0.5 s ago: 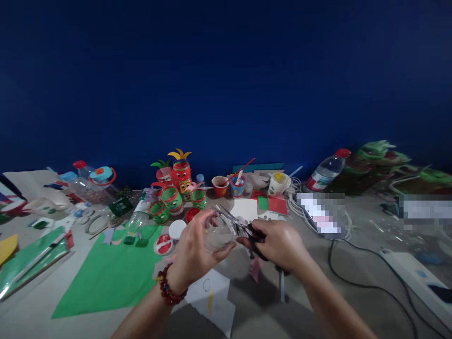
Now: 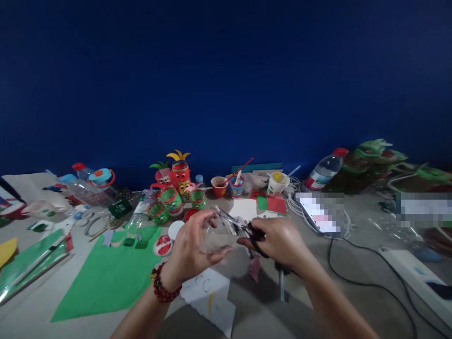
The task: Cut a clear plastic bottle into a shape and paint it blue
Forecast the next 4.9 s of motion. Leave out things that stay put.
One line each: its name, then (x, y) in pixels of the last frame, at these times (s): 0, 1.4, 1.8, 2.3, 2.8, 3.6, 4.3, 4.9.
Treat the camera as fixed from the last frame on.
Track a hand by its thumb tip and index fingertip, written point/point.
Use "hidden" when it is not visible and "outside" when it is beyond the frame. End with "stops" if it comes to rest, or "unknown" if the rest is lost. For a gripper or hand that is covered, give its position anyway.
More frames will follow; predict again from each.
black-handled scissors: (245, 230) (246, 232) (255, 225) (255, 229) (248, 228) (249, 231) (257, 222) (251, 229)
left hand: (229, 249)/(213, 213) (232, 265)/(220, 221) (229, 265)/(215, 217) (227, 253)/(217, 212) (236, 252)/(220, 214) (235, 252)/(215, 214) (229, 261)/(217, 214) (217, 257)/(221, 224)
right hand: (240, 237)/(259, 238) (241, 240)/(260, 242) (243, 231)/(260, 234) (241, 232)/(259, 237) (243, 236)/(256, 236) (245, 236)/(259, 236) (245, 227)/(259, 230) (247, 235)/(257, 236)

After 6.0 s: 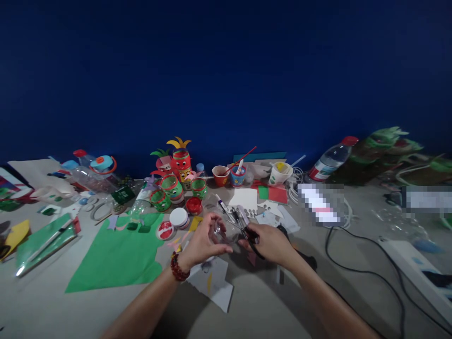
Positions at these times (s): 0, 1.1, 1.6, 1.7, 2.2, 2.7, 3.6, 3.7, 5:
left hand: (234, 250)/(221, 221) (231, 241)/(214, 210) (229, 240)/(217, 212) (231, 242)/(218, 214) (234, 246)/(219, 218) (235, 246)/(219, 218) (230, 244)/(214, 215) (230, 245)/(215, 215) (235, 265)/(226, 224)
right hand: (242, 239)/(249, 239) (242, 242)/(250, 240) (241, 245)/(245, 235) (241, 244)/(245, 235) (246, 242)/(251, 239) (250, 242)/(252, 236) (245, 235)/(255, 236) (246, 235)/(256, 236) (247, 243)/(262, 240)

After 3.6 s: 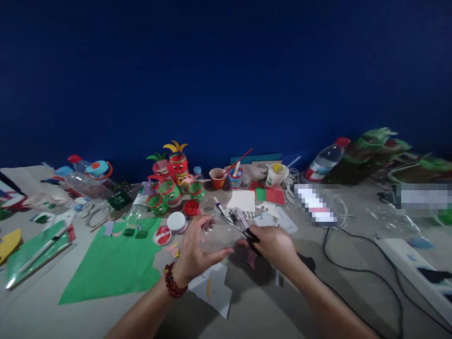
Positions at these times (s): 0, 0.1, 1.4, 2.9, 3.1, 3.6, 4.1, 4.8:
clear plastic bottle section: (218, 236) (217, 236) (223, 244) (223, 245) (222, 244) (228, 241) (230, 246) (231, 247)
black-handled scissors: (246, 235) (246, 235) (250, 240) (251, 239) (251, 238) (255, 241) stops
left hand: (228, 247)/(211, 218) (228, 248)/(212, 218) (233, 269)/(224, 227) (235, 266)/(224, 224) (234, 266)/(223, 224) (220, 255)/(228, 224) (230, 268)/(230, 230) (224, 264)/(231, 231)
right hand: (243, 238)/(254, 238) (245, 238)/(255, 238) (246, 246)/(260, 242) (245, 248)/(260, 245) (247, 244)/(261, 245) (249, 249)/(264, 247) stops

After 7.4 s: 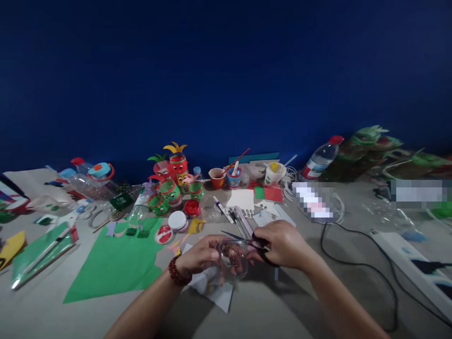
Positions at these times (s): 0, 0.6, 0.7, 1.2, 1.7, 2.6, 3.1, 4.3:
clear plastic bottle section: (232, 260) (225, 260) (223, 258) (228, 238) (229, 245) (229, 240) (224, 235) (231, 252)
black-handled scissors: (252, 242) (252, 242) (251, 240) (256, 233) (256, 236) (258, 234) (259, 234) (252, 242)
left hand: (219, 257)/(241, 254) (212, 248)/(242, 258) (211, 243)/(241, 250) (232, 260)/(228, 223) (235, 271)/(233, 229) (227, 258)/(228, 225) (230, 254)/(223, 225) (232, 281)/(233, 234)
right hand: (249, 250)/(263, 247) (249, 244)/(263, 246) (249, 243)/(263, 244) (253, 237)/(265, 237) (252, 244)/(266, 241) (251, 244)/(266, 241) (251, 240)/(263, 243) (254, 244)/(262, 243)

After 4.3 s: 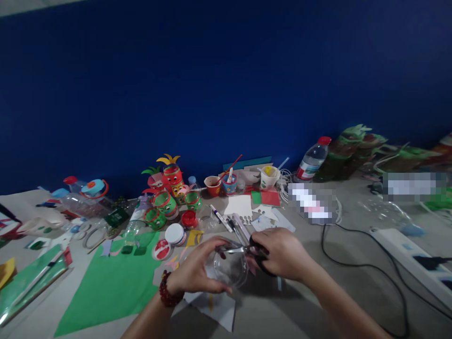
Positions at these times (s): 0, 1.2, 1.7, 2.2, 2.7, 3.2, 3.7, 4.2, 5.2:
clear plastic bottle section: (228, 265) (222, 251) (219, 249) (221, 242) (225, 244) (228, 247) (220, 243) stops
black-handled scissors: (250, 250) (257, 238) (256, 240) (253, 239) (247, 243) (250, 238) (251, 244) (247, 243) (247, 241)
left hand: (231, 297)/(230, 245) (223, 282)/(223, 242) (221, 267)/(221, 238) (221, 254)/(217, 225) (232, 262)/(218, 228) (230, 260)/(222, 228) (228, 253)/(210, 223) stops
right hand: (252, 253)/(260, 251) (247, 246)/(262, 247) (245, 247)/(259, 248) (244, 248)/(258, 249) (235, 256)/(244, 255) (237, 250)/(246, 249) (247, 249)/(253, 249) (248, 245)/(257, 248) (246, 242)/(257, 246)

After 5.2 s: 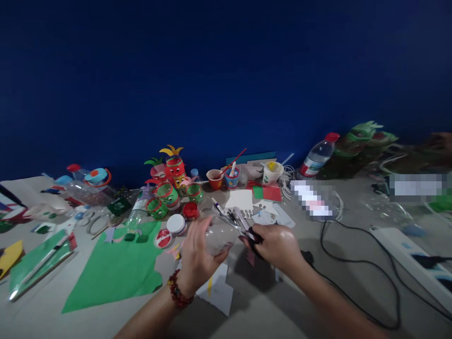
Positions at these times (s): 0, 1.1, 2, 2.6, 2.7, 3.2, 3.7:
clear plastic bottle section: (221, 236) (224, 242) (226, 244) (226, 245) stops
left hand: (227, 244)/(210, 217) (232, 249)/(218, 220) (234, 253)/(219, 221) (235, 258)/(222, 222) (236, 259)/(223, 222) (233, 261)/(223, 223) (235, 268)/(228, 228)
right hand: (246, 235)/(257, 239) (251, 237)/(259, 238) (250, 233)/(261, 237) (249, 235)/(261, 237) (249, 236)/(262, 238) (250, 234)/(264, 238) (251, 239)/(266, 239)

